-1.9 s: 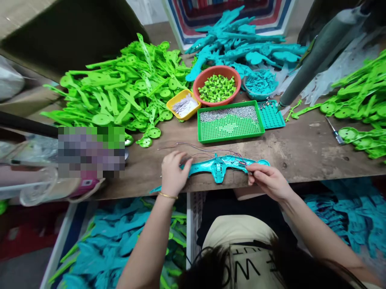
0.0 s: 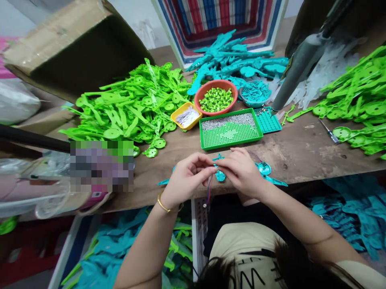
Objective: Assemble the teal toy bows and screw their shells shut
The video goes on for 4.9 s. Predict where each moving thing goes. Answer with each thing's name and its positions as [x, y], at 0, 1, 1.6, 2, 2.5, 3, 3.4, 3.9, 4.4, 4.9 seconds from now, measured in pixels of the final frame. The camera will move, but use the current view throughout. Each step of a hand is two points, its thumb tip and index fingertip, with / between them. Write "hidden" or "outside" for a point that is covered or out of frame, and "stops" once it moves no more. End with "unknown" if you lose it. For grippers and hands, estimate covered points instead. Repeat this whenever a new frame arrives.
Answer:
teal toy bow shell: [221, 173] [229, 161] [233, 161] [228, 166] [230, 168] [232, 166] [233, 163] stops
LED wire harness with switch: [212, 171] [276, 149] [290, 154] [268, 152] [270, 151] [273, 150] stops
left hand: [218, 170]/[214, 164] [225, 154]/[224, 153] [229, 168]/[224, 176] [225, 175]/[221, 167] [228, 178]/[224, 171] [227, 172]/[226, 172] [236, 169]/[238, 177] [234, 171]/[234, 174] [233, 164]/[234, 175] [234, 164]/[236, 166]
right hand: [221, 169]/[213, 165] [249, 156]/[244, 143] [233, 166]/[232, 167] [245, 165]/[246, 167] [244, 161]/[247, 162] [238, 158]/[239, 160] [241, 163]/[239, 163] [248, 164]/[249, 166] [240, 170]/[237, 172] [238, 168]/[237, 170]

